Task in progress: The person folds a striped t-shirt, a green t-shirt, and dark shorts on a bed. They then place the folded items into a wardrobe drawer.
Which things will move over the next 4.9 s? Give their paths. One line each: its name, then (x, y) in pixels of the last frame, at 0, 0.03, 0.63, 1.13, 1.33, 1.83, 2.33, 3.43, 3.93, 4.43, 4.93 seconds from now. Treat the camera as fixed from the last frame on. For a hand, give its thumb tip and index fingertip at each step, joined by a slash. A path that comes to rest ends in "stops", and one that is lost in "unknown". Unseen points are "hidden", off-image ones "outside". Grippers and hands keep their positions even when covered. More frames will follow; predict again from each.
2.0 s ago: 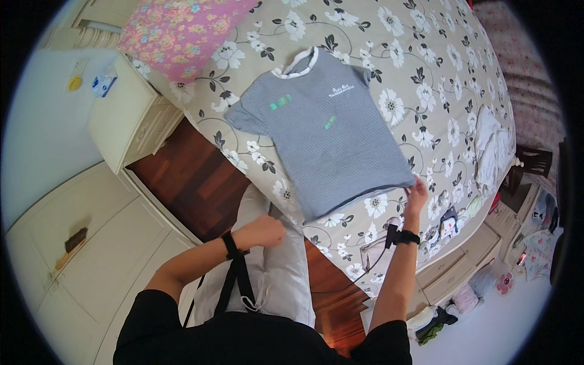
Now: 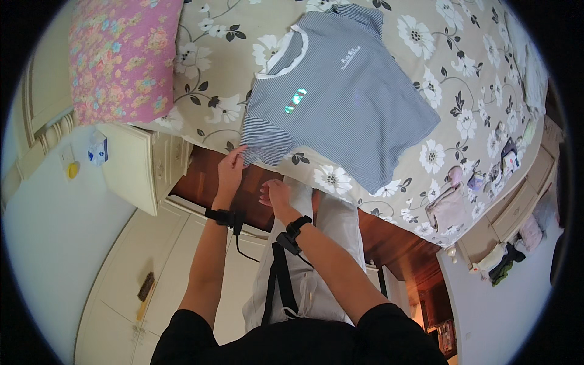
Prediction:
gray striped t-shirt: (345, 100) (345, 100) (341, 102) (342, 102) (341, 105) (336, 115) (348, 123) (341, 116) (349, 109) (346, 103) (341, 106)
left hand: (240, 155)/(245, 146) (240, 154)/(245, 145) (245, 131)/(241, 131) (245, 134)/(243, 139) (240, 138)/(240, 140) (239, 166)/(238, 169) (250, 116)/(255, 117) (253, 116)/(246, 110) (275, 111)/(267, 99) (276, 113)/(274, 106) (266, 138)/(273, 138)
right hand: (273, 178)/(270, 179) (272, 180)/(269, 181) (419, 153)/(414, 153) (405, 145)/(401, 148) (384, 173)/(382, 171) (378, 193)/(378, 189) (398, 197)/(399, 191) (390, 188)/(395, 186) (330, 110)/(341, 98) (310, 96)/(317, 83) (343, 137)/(342, 127)

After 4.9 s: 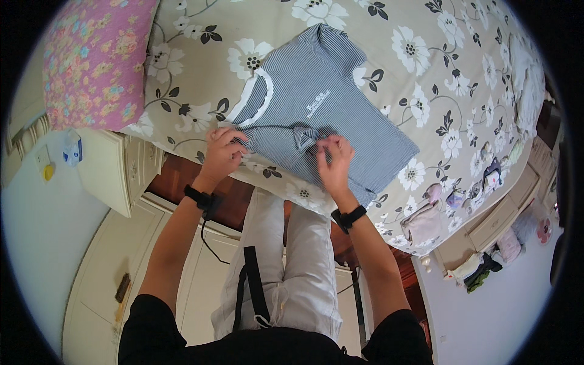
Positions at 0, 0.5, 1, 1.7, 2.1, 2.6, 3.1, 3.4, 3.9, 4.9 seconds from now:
gray striped t-shirt: (319, 120) (325, 122) (328, 124) (331, 142) (323, 147) (320, 154) (312, 151) stops
left hand: (237, 151)/(244, 152) (243, 141)/(250, 137) (246, 134)/(255, 133) (244, 113)/(244, 104) (263, 97)/(254, 86) (233, 124)/(231, 126) (248, 147)/(246, 146) (250, 145)/(249, 145) (246, 137)/(237, 128) (253, 140)/(247, 130)
right hand: (319, 153)/(318, 142) (321, 136)/(321, 131) (352, 95)/(366, 81) (328, 162)/(321, 145) (406, 152)/(407, 137) (378, 205)/(384, 202) (317, 195)/(325, 184) (273, 174)/(283, 168) (285, 178)/(289, 168) (268, 176)/(273, 163)

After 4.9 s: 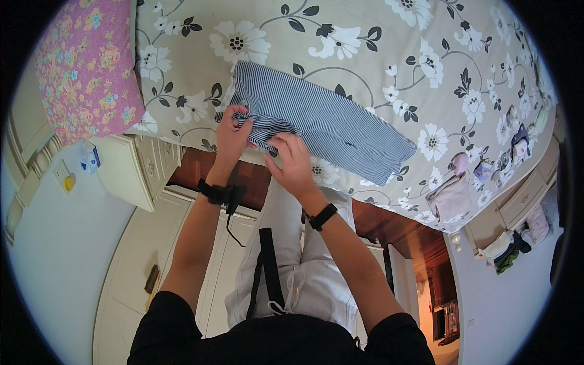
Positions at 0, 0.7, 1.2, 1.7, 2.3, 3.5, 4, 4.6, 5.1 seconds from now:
gray striped t-shirt: (317, 122) (317, 123) (318, 124) (322, 123) (325, 125) (322, 123) (320, 124) (304, 116) (333, 129)
left hand: (252, 120)/(246, 111) (246, 122)/(245, 111) (247, 121)/(245, 110) (250, 116)/(258, 108) (249, 107)/(246, 103) (247, 94)/(244, 86) (280, 118)/(295, 101) (243, 101)/(226, 87) (343, 191)/(352, 164)
right hand: (270, 155)/(273, 141) (284, 144)/(285, 140) (265, 158)/(273, 153) (265, 145)/(267, 140) (293, 111)/(301, 107) (306, 112)/(310, 112) (402, 155)/(405, 160) (328, 131)/(346, 120) (365, 137)/(351, 131)

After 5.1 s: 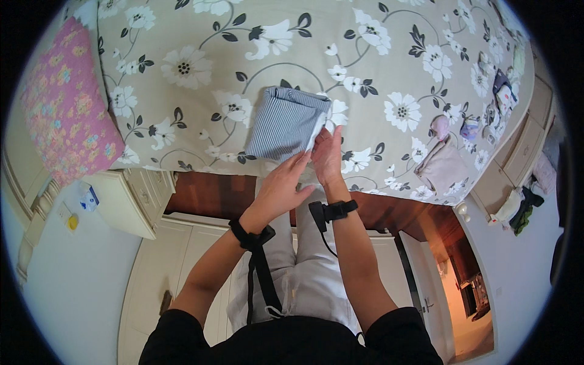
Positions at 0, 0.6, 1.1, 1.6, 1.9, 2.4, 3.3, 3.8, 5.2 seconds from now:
gray striped t-shirt: (287, 123) (288, 117) (375, 114) (429, 77) stops
green t-shirt: (522, 219) (522, 219) (522, 219) (522, 219) (522, 219) (522, 219) (522, 219) (524, 217) (429, 315)
left hand: (311, 181)/(313, 152) (275, 138)/(286, 106) (238, 212)/(241, 195) (244, 261)/(247, 254) (288, 287)/(296, 281) (440, 278)/(442, 277) (500, 252)/(500, 252) (501, 249)/(502, 247) (413, 334)/(421, 328)
right hand: (325, 124)/(312, 122) (297, 127)/(310, 123) (376, 136)/(383, 122) (392, 189)/(405, 179) (392, 260)/(403, 255) (403, 275)/(409, 274) (489, 262)/(491, 261) (515, 223)/(520, 223) (446, 313)/(445, 318)

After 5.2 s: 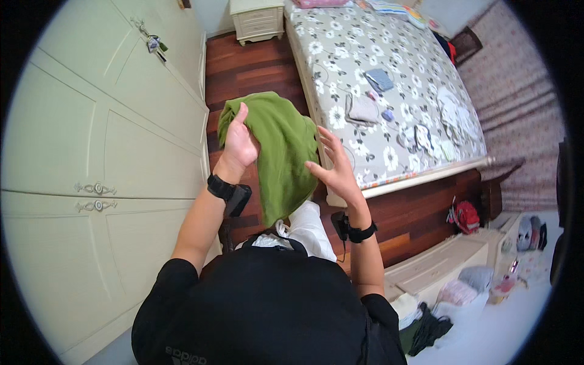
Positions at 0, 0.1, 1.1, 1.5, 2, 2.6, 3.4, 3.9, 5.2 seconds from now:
green t-shirt: (276, 146) (273, 137) outside outside outside outside (343, 8) (342, 33) (341, 27)
left hand: (245, 103)/(273, 102) (239, 93)/(267, 91) outside outside outside outside outside (312, 28)/(317, 28) (322, 18)/(325, 19)
right hand: (311, 164)/(320, 131) (313, 154)/(317, 120) outside outside outside outside (356, 17)/(366, 19) (328, 49)/(329, 49) (322, 23)/(325, 24)

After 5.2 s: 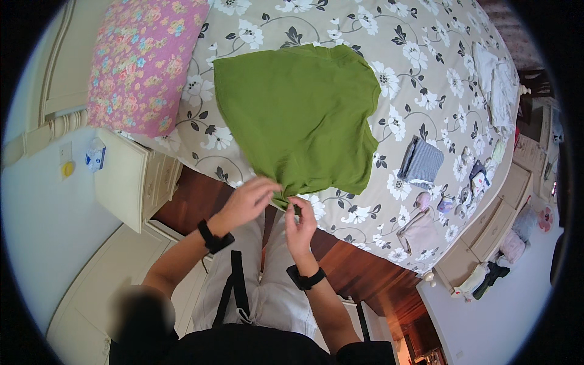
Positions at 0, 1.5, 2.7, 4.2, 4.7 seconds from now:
green t-shirt: (297, 119) (315, 142) outside (391, 324) outside
left hand: (271, 194)/(277, 187) (269, 215)/(280, 205) unknown
right hand: (289, 208)/(292, 201) (322, 240)/(325, 233) (411, 352)/(423, 320) unknown

